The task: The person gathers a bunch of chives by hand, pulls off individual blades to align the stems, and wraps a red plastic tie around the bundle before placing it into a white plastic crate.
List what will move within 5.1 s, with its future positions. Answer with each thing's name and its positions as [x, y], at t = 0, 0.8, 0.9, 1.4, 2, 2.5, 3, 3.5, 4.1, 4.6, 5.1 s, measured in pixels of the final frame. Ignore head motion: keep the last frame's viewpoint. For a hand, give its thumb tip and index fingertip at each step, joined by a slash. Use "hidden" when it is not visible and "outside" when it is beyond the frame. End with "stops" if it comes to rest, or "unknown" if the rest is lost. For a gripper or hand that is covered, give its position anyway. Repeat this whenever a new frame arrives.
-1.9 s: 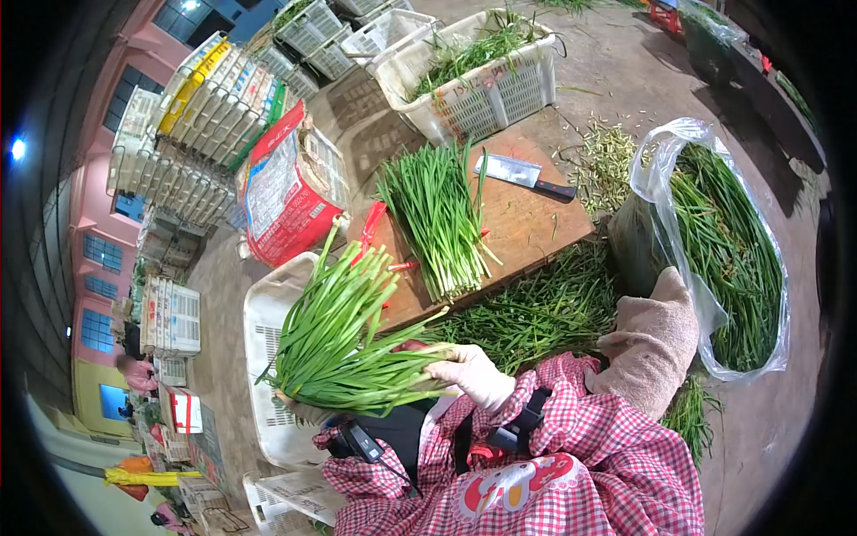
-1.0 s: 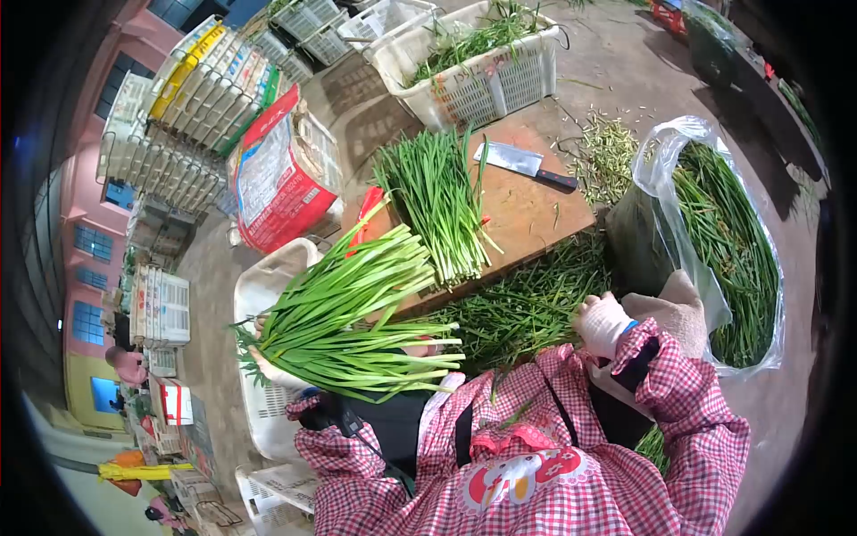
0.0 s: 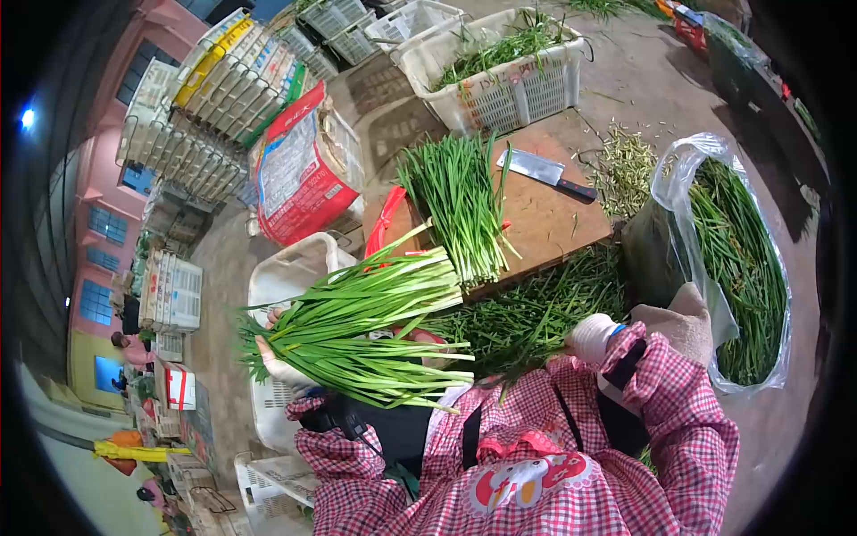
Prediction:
bunch of green chives: [354, 330] [362, 331] [368, 335] [398, 332] [384, 325] [366, 331] [366, 338] [363, 337] [360, 329] [379, 335] [350, 341]
left hand: [258, 335]/[271, 318] [267, 343]/[281, 314] [268, 340]/[283, 315] [291, 317]/[308, 306] [292, 319]/[308, 304] [267, 333]/[283, 317] [264, 331]/[282, 320] [261, 340]/[278, 322] [277, 324]/[293, 314] [277, 330]/[293, 319] [257, 345]/[274, 337]
right hand: [568, 356]/[574, 348] [470, 343]/[456, 308] [435, 344]/[417, 317] [474, 349]/[460, 336] [488, 331]/[475, 326] [541, 343]/[536, 324] [502, 348]/[474, 357] [508, 349]/[504, 312] [510, 290]/[498, 283] [559, 341]/[536, 339] [561, 358]/[554, 327]

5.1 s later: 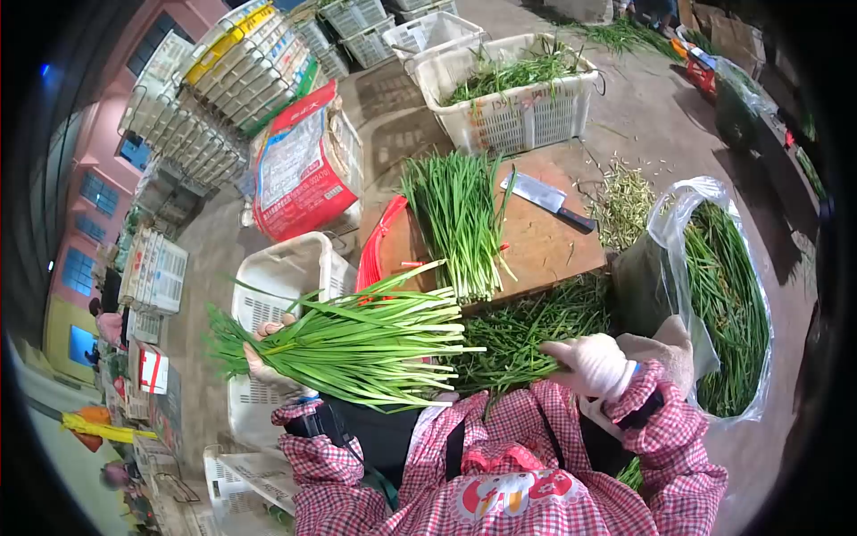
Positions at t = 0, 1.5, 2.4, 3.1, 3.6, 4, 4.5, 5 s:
bunch of green chives: [343, 346] [348, 360] [345, 364] [350, 359] [358, 363] [355, 370] [363, 392] [343, 385]
left hand: [247, 339]/[266, 333] [252, 338]/[270, 333] [265, 337]/[280, 343] [268, 329]/[267, 346] [260, 341]/[272, 348] [251, 359]/[264, 359] [258, 357]/[263, 372] [239, 360]/[249, 367]
right hand: [552, 379]/[547, 349] [458, 347]/[461, 336] [474, 338]/[471, 341] [513, 372]/[497, 360] [466, 367]/[456, 372] [511, 390]/[489, 381] [484, 371]/[478, 355] [518, 378]/[505, 367]

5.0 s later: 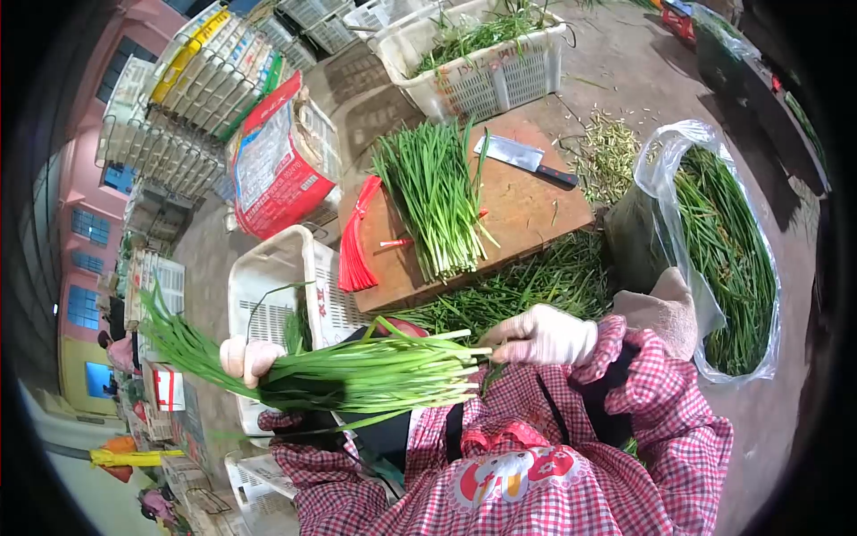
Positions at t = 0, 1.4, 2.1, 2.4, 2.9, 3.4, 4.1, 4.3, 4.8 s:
bunch of green chives: [324, 378] [332, 349] [341, 339] [342, 338] [338, 331] [367, 338] [357, 343] [350, 344] [332, 329]
left hand: [221, 367]/[232, 373] [260, 318]/[280, 310] [239, 333]/[257, 323] [236, 332]/[256, 319] [254, 340]/[263, 331] [277, 328]/[283, 332] [261, 337]/[280, 338] [251, 338]/[272, 338] [242, 299]/[259, 295]
right hand: [500, 354]/[488, 343] [473, 349]/[475, 348] [537, 337]/[533, 317] [480, 324]/[477, 308] [440, 362]/[436, 347] [490, 384]/[483, 370] [445, 319]/[431, 319] [446, 313]/[432, 314] [534, 352]/[528, 290]

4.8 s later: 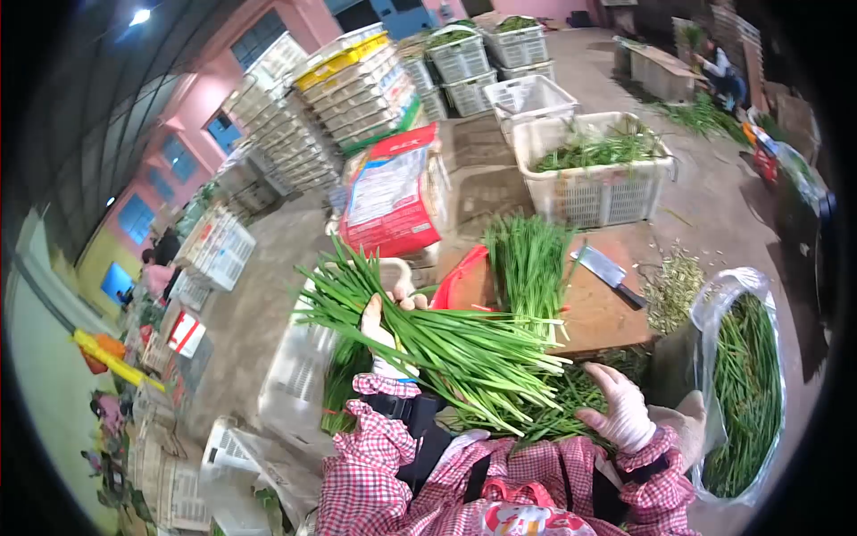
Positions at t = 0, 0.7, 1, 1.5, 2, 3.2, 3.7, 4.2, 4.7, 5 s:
bunch of green chives: [439, 348] [620, 256] [643, 217] [600, 217] [525, 225] [402, 382] [392, 380] [393, 377] stops
left hand: [373, 295]/[392, 298] [634, 293]/[635, 267] [643, 249]/[630, 194] [587, 234]/[584, 226] [541, 221]/[555, 220] [326, 352]/[335, 353] [327, 353]/[339, 357] [317, 346]/[330, 352] [317, 352]/[330, 353] [326, 348]/[337, 351]
right hand: [579, 419]/[591, 369] [574, 313]/[598, 276] [614, 256]/[617, 218] [592, 249]/[590, 223] [537, 250]/[514, 256] [521, 388]/[518, 361] [512, 421]/[507, 413] [590, 430]/[590, 421] [513, 385]/[515, 365] [494, 390]/[496, 383]

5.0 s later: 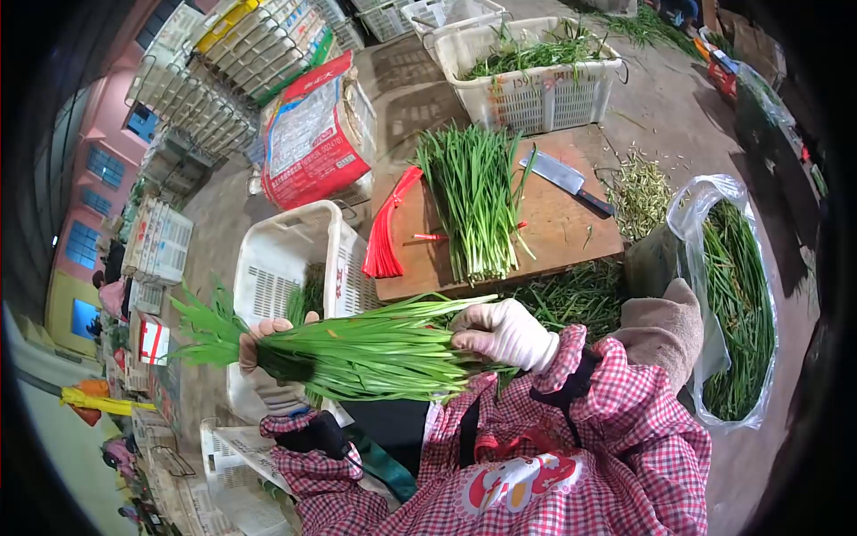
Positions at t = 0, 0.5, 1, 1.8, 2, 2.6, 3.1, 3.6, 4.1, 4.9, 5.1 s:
bunch of green chives: [337, 351] [338, 350] [335, 349] [332, 343] [331, 339] [334, 336] [350, 335] [368, 348] [372, 353] [362, 345] [361, 342]
left hand: [248, 338]/[261, 338] [250, 347]/[268, 336] [245, 344]/[268, 332] [274, 337]/[287, 335] [281, 332]/[293, 328] [260, 326]/[269, 324] [263, 348]/[278, 344] [291, 367]/[304, 367] [289, 371]/[304, 364] [274, 347]/[284, 342] [276, 344]/[287, 338]
right hand: [456, 344]/[458, 334] [473, 345]/[472, 351] [459, 344]/[456, 336] [439, 344]/[438, 346] [461, 348]/[459, 359] [563, 347]/[551, 359] [513, 376]/[514, 368] [360, 522]/[254, 517] [453, 517]/[412, 488] [481, 311]/[475, 320] [476, 313]/[474, 323]

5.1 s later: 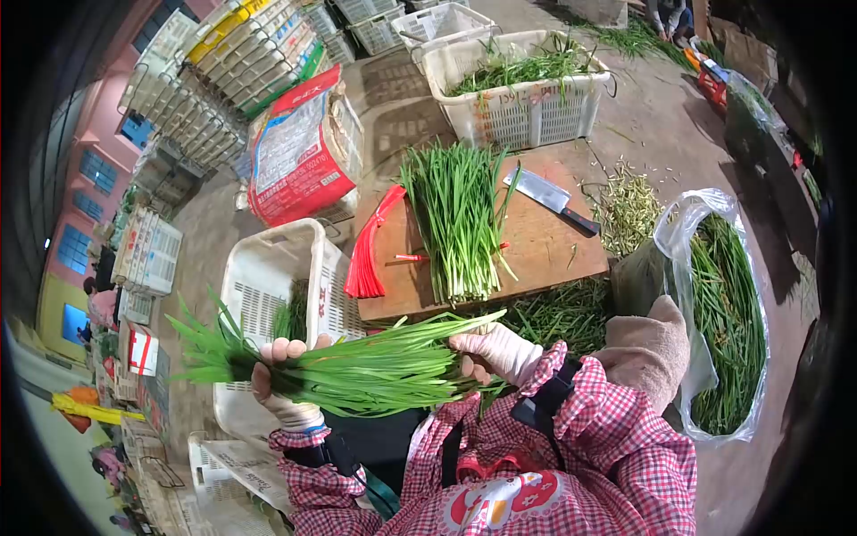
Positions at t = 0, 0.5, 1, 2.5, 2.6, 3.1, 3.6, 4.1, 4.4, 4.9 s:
bunch of green chives: [337, 367] [335, 359] [348, 367] [354, 370] [357, 366] [327, 357] [333, 365] [335, 368] stops
left hand: [255, 368]/[266, 361] [239, 350]/[250, 351] [245, 354]/[254, 355] [245, 354]/[270, 354] [242, 360]/[265, 356] [229, 383]/[248, 366] [229, 386]/[245, 372] [229, 375]/[249, 360] [220, 377]/[248, 365] [217, 381]/[239, 367]
right hand: [453, 339]/[451, 348] [536, 358]/[542, 350] [456, 334]/[430, 325] [450, 312]/[440, 311] [470, 296]/[460, 299] [554, 373]/[554, 351] [455, 361]/[444, 341] [466, 378]/[456, 363] [478, 365]/[469, 363] [469, 370]/[459, 372]

